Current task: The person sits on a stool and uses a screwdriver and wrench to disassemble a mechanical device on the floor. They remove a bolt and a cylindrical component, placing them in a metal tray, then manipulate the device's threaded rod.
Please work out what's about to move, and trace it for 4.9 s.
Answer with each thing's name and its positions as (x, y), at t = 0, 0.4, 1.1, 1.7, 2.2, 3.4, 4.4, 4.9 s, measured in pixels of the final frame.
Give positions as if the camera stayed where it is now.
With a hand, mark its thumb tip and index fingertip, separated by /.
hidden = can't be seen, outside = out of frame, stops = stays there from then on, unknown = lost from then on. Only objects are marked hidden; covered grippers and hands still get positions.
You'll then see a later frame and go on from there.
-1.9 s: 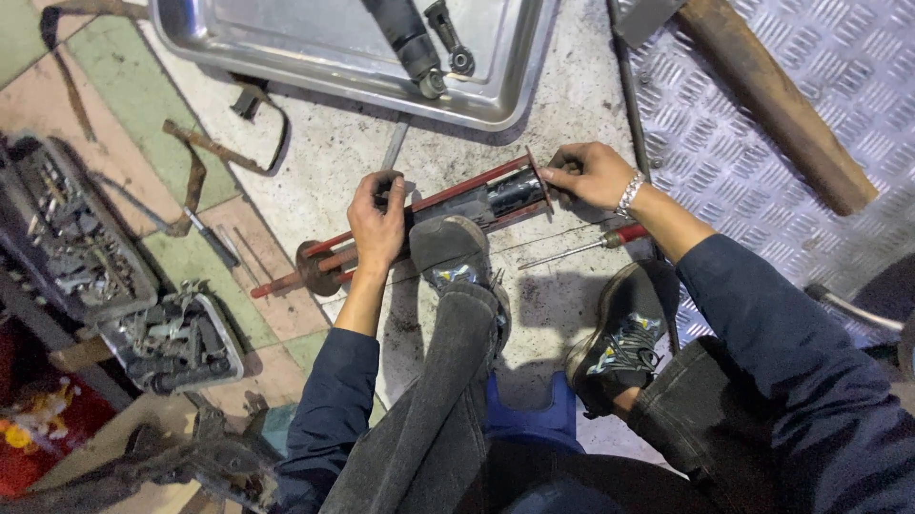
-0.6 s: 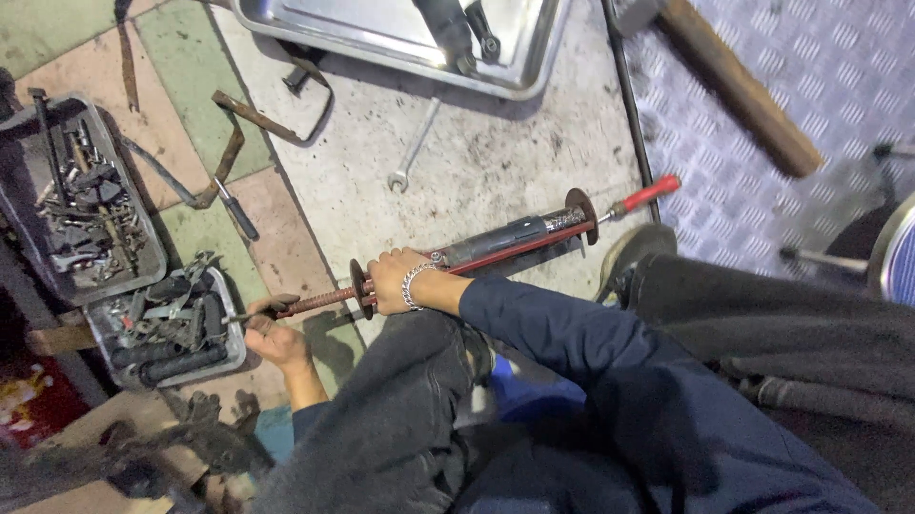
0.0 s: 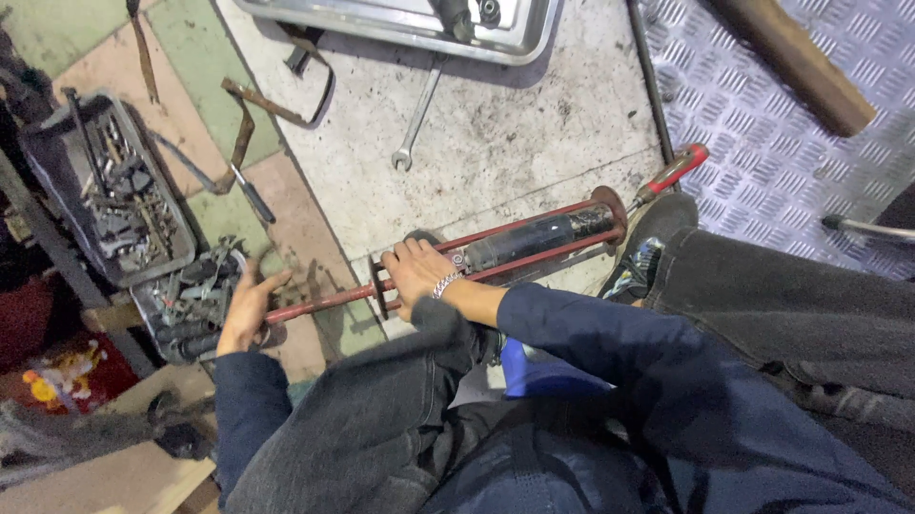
red spring compressor with threaded rod: (440, 271) (419, 196) (508, 197) (542, 210) (607, 144) (505, 133) (459, 152) (509, 203)
black shock absorber: (522, 243) (532, 177) (588, 191) (614, 199) hidden (571, 157) (553, 176) (559, 191)
left hand: (312, 259)/(304, 265) (210, 195)/(230, 187) (369, 406)/(373, 380) outside outside (405, 6)/outside (180, 232)/(164, 220) (458, 467)/(394, 396)
right hand: (400, 307)/(391, 260) (391, 233)/(394, 211) (436, 222)/(440, 156) (481, 219)/(474, 198) (539, 188)/(518, 98) (409, 175)/(441, 52) (376, 200)/(442, 70) (396, 250)/(443, 114)

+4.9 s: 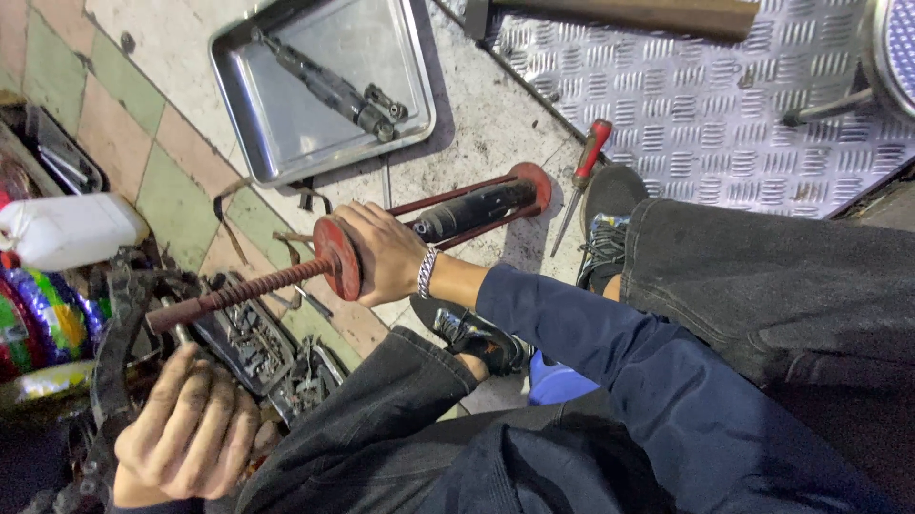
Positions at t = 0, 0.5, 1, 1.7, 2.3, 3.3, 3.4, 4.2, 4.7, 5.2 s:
red spring compressor with threaded rod: (366, 250) (360, 237) (357, 222) (362, 244) (370, 198) (365, 201) (362, 223) (368, 216) (360, 219) (365, 224)
black shock absorber: (457, 217) (453, 212) (452, 203) (453, 215) (457, 196) (458, 197) (456, 209) (461, 206) (463, 202) (455, 207)
left hand: (266, 423)/(236, 391) (162, 217)/(178, 220) (143, 347)/(182, 360) (142, 144)/(121, 212) (167, 345)/(182, 365) (181, 362)/(164, 353) (170, 323)/(174, 326) (164, 331)/(144, 318) (102, 205)/(138, 210) (102, 267)/(129, 258)
right hand: (344, 307)/(333, 207) (338, 292)/(337, 196) (325, 272)/(326, 183) (334, 295)/(326, 205) (340, 242)/(346, 159) (325, 247)/(347, 159) (330, 274)/(342, 176) (354, 253)/(353, 170) (356, 248)/(342, 176) (350, 260)/(346, 182)

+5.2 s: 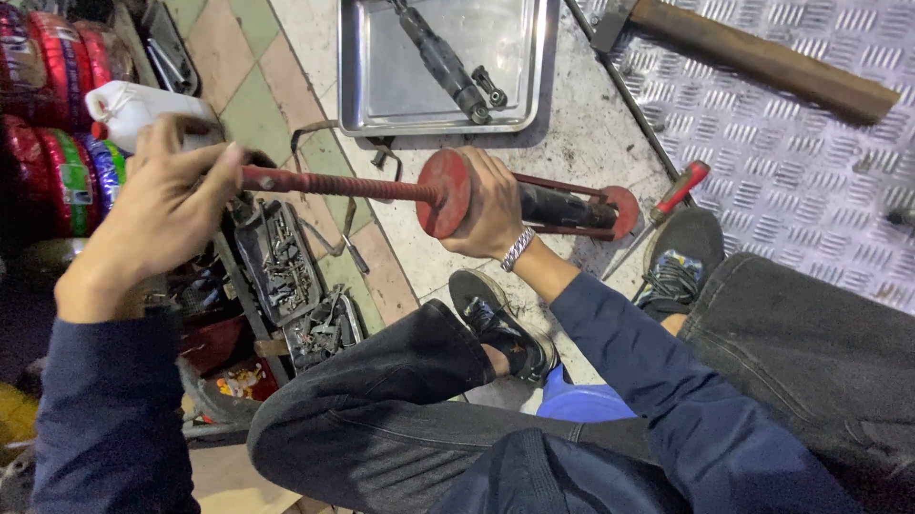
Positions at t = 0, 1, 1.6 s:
red spring compressor with threaded rod: (463, 196) (474, 141) (605, 59)
black shock absorber: (546, 206) hidden (561, 147)
left hand: (243, 161)/(258, 162) (391, 210)/(356, 176) (554, 198)/(531, 156)
right hand: (431, 226)/(452, 153) (446, 179)/(461, 109) (593, 41)/(579, 28)

